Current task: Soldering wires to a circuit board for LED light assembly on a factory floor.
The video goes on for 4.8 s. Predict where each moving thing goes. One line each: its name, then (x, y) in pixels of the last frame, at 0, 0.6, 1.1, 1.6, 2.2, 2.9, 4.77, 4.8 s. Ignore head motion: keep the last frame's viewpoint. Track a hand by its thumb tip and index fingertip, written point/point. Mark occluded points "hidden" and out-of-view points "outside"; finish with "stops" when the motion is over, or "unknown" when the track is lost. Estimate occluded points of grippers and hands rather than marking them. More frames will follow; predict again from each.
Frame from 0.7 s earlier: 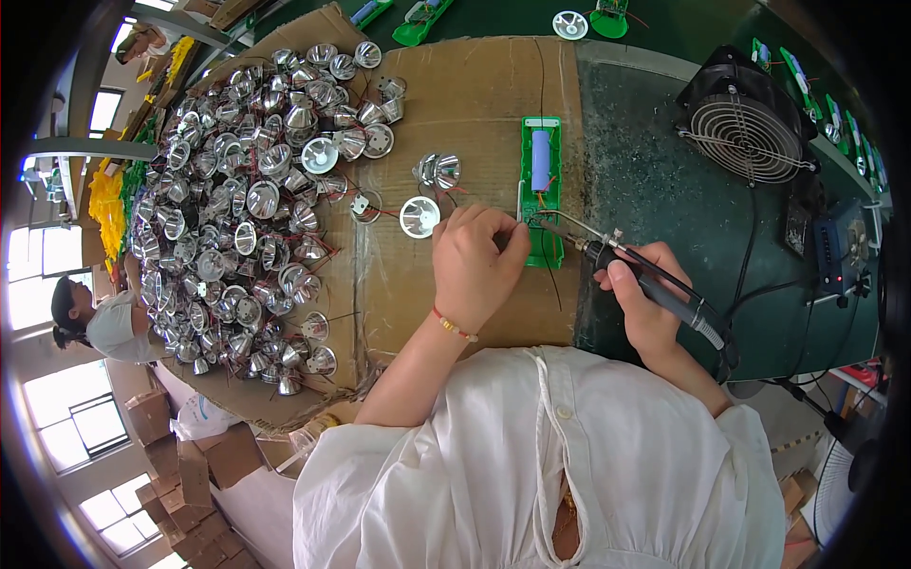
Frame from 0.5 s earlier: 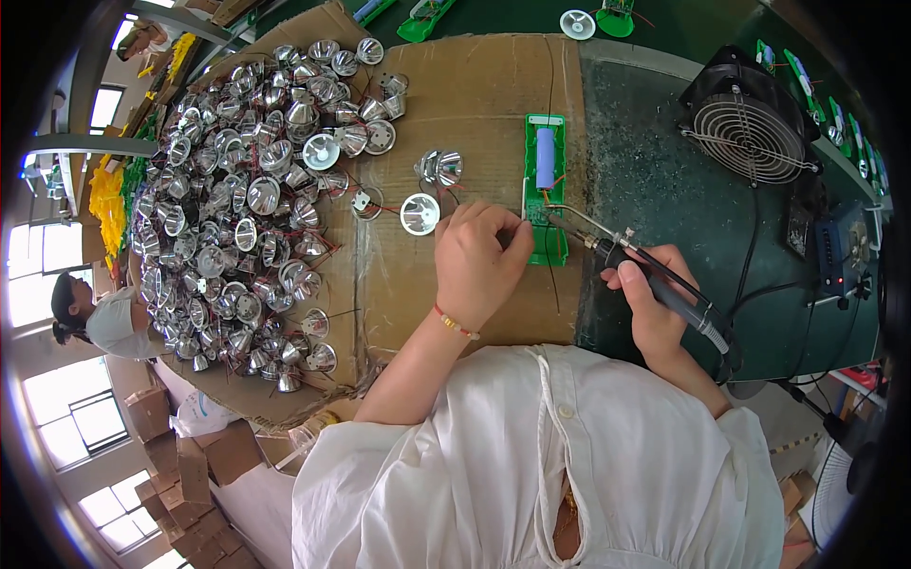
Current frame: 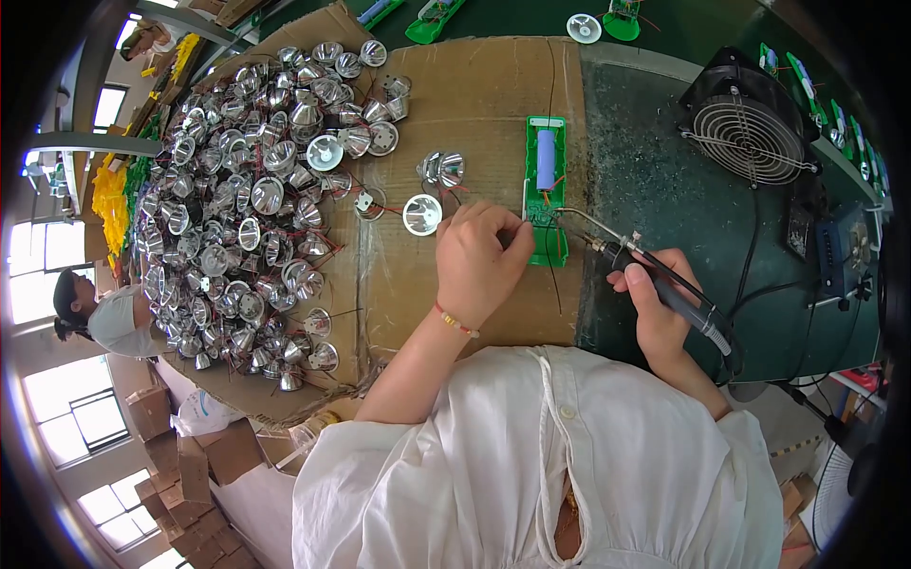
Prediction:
soldering iron with solder feeder: (665, 292) (668, 298) (673, 295) (683, 289) (687, 281) (685, 285) (647, 305) (647, 304)
green lamp housing with battery and circuit board: (545, 191) (545, 191) (545, 191) (545, 191) (541, 188) outside stops
green lamp housing with battery and circuit board: (434, 16) (434, 16) (434, 16) (434, 16) (434, 16) outside (511, 211) (509, 212)
left hand: (524, 225)/(513, 232) (534, 231)/(523, 230) (542, 231)/(529, 237) (505, 214)/(506, 207) (517, 268)/(510, 222) (530, 12)/(507, 7) (494, 247)/(491, 248) (497, 247)/(493, 247)
right hand: (631, 265)/(636, 259) (633, 273)/(641, 265) (639, 270)/(644, 262) (654, 264)/(658, 256) (665, 256)/(668, 252) (654, 253)/(658, 253) (608, 287)/(616, 274) (607, 286)/(615, 273)

